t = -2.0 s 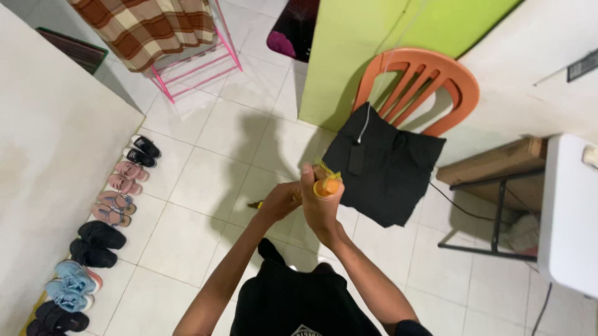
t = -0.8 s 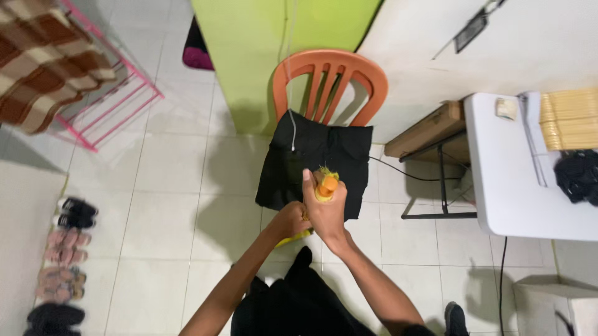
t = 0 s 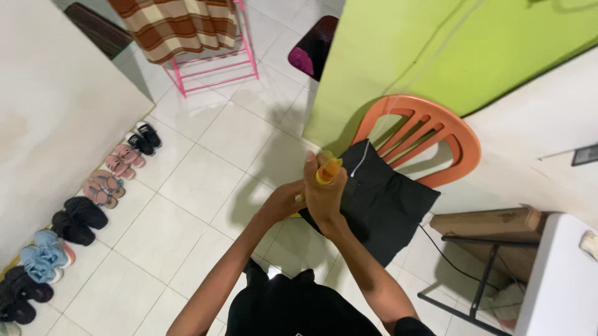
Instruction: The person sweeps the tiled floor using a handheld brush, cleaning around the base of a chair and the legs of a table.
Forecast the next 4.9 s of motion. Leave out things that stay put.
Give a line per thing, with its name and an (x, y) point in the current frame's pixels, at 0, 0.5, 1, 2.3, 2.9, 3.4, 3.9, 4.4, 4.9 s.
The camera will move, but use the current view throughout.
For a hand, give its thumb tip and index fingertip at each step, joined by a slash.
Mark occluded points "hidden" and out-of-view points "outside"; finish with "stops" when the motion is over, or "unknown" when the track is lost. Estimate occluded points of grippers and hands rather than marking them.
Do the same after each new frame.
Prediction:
yellow broom with patterned handle: (302, 197) (261, 164) (234, 116) (251, 135) (247, 138) (238, 148) (242, 147) (245, 142) (230, 134)
left hand: (312, 203)/(314, 186) (228, 118)/(236, 100) (244, 106)/(244, 90) (223, 116)/(235, 137) (215, 114)/(224, 140) (202, 131)/(218, 159) (210, 150)/(227, 166) (223, 137)/(235, 158) (210, 118)/(225, 146)
right hand: (308, 158)/(311, 180) (274, 108)/(276, 131) (236, 103)/(241, 97) (257, 146)/(256, 141) (251, 155)/(247, 151) (244, 160)/(243, 151) (250, 152)/(247, 146) (246, 149)/(248, 145) (237, 150)/(243, 150)

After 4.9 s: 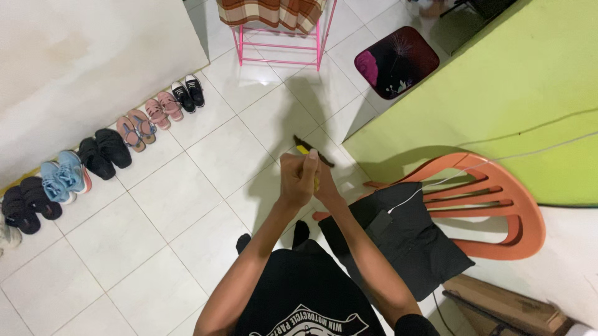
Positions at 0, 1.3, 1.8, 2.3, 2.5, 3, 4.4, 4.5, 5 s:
yellow broom with patterned handle: (308, 157) (309, 184) (289, 209) (300, 191) (301, 182) (291, 192) (284, 195) (284, 198) (264, 255)
left hand: (313, 151)/(314, 182) (299, 188)/(285, 212) (294, 200)/(273, 228) (291, 215)/(276, 235) (296, 206)/(282, 229) (300, 207)/(287, 235) (291, 213)/(277, 237) (289, 210)/(274, 237) (285, 257)/(267, 283)
right hand: (301, 166)/(305, 167) (300, 190)/(297, 185) (286, 192)/(287, 191) (293, 221)/(294, 194) (290, 197)/(291, 188) (293, 200)/(291, 204) (285, 201)/(283, 198) (279, 203)/(279, 199) (257, 237)/(265, 224)

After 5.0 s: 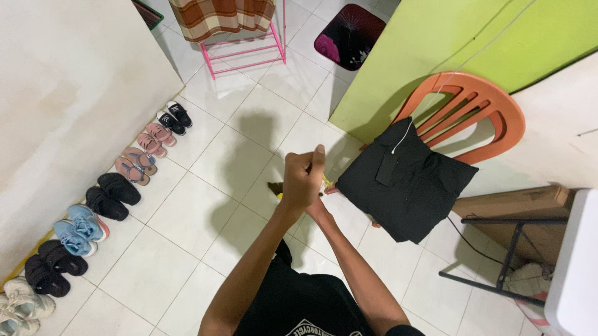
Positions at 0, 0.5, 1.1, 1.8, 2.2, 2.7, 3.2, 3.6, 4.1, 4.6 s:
yellow broom with patterned handle: (301, 189) (308, 242) (318, 289) (311, 268) (300, 275) (291, 291) (301, 312) (324, 304) (312, 307) (292, 314)
left hand: (322, 148)/(314, 179) (342, 225)/(328, 253) (364, 303)/(344, 327) (318, 310)/(319, 290) (297, 314)/(300, 302) (290, 322)/(287, 322) (291, 328)/outside (326, 296)/(305, 310) (319, 295)/(296, 309) (293, 306)/(268, 324)
right hand: (288, 194)/(290, 183) (296, 235)/(298, 231) (307, 265)/(313, 253) (302, 253)/(300, 240) (298, 262)/(293, 247) (288, 284)/(289, 269) (299, 305)/(303, 286) (315, 300)/(318, 288) (305, 301)/(307, 289) (284, 303)/(290, 299)

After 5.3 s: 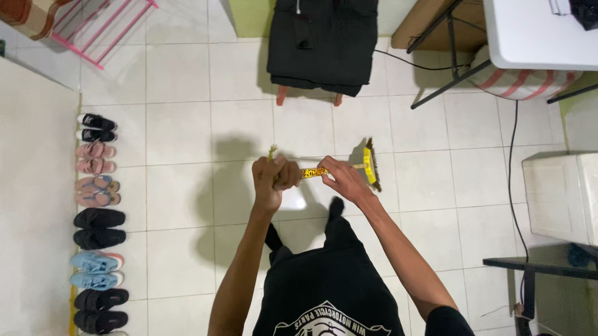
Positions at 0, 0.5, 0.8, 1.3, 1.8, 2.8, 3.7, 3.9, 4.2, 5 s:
yellow broom with patterned handle: (316, 172) (395, 121) (438, 69) (464, 35) (476, 13) outside outside outside (464, 3) outside
left hand: (278, 156)/(272, 186) (388, 115)/(374, 142) (438, 65)/(421, 87) (460, 16)/(449, 42) outside/(465, 9) outside outside outside outside/(473, 12) outside
right hand: (324, 177)/(322, 169) (386, 129)/(385, 120) (424, 85)/(421, 76) (458, 53)/(453, 46) (461, 37)/(458, 30) (464, 9)/(461, 3) (450, 8)/(447, 0) (453, 10)/(448, 2) (446, 21)/(445, 7) (435, 28)/(435, 19)

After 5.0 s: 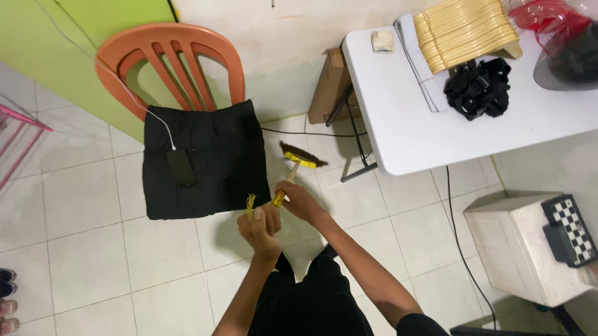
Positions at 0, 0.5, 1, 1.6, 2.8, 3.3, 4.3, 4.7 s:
yellow broom with patterned handle: (281, 194) (285, 187) (296, 189) (324, 215) (354, 220) (345, 209) (351, 280) (346, 278)
left hand: (260, 210)/(266, 234) (269, 211)/(279, 229) (291, 218)/(305, 234) (320, 240)/(346, 258) (362, 222)/(376, 251) (353, 231)/(368, 255) (354, 334)/outside (344, 319)/outside
right hand: (280, 200)/(276, 192) (286, 184)/(281, 180) (293, 187)/(286, 182) (317, 215)/(311, 211) (339, 225)/(330, 217) (332, 208)/(325, 201) (338, 268)/(334, 261) (335, 259)/(334, 255)

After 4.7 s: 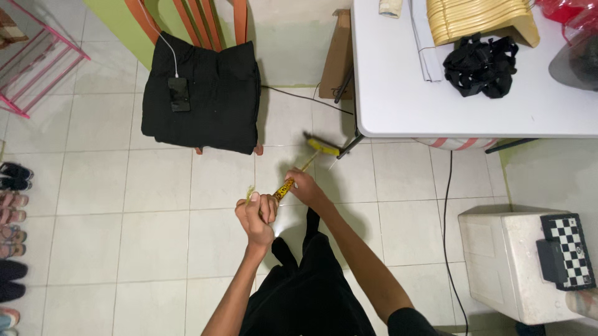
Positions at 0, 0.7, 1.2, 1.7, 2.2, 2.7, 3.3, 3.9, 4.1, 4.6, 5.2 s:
yellow broom with patterned handle: (285, 188) (285, 201) (309, 208) (343, 208) (374, 204) (447, 190) (484, 156) (480, 141) (484, 145) (485, 159) (454, 158)
left hand: (256, 193)/(261, 222) (253, 211)/(253, 242) (276, 204)/(266, 231) (324, 207)/(308, 224) (361, 198)/(342, 215) (458, 182)/(434, 199) (502, 149)/(478, 165) (504, 127)/(483, 148) (519, 144)/(494, 161) (526, 165)/(500, 183) (479, 147)/(456, 172)
right hand: (289, 185)/(288, 181) (286, 203)/(286, 195) (311, 212)/(312, 204) (342, 212)/(345, 206) (370, 208)/(373, 202) (432, 198)/(436, 189) (462, 162)/(465, 156) (458, 150)/(457, 139) (455, 148)/(455, 143) (452, 162)/(452, 154) (423, 163)/(425, 157)

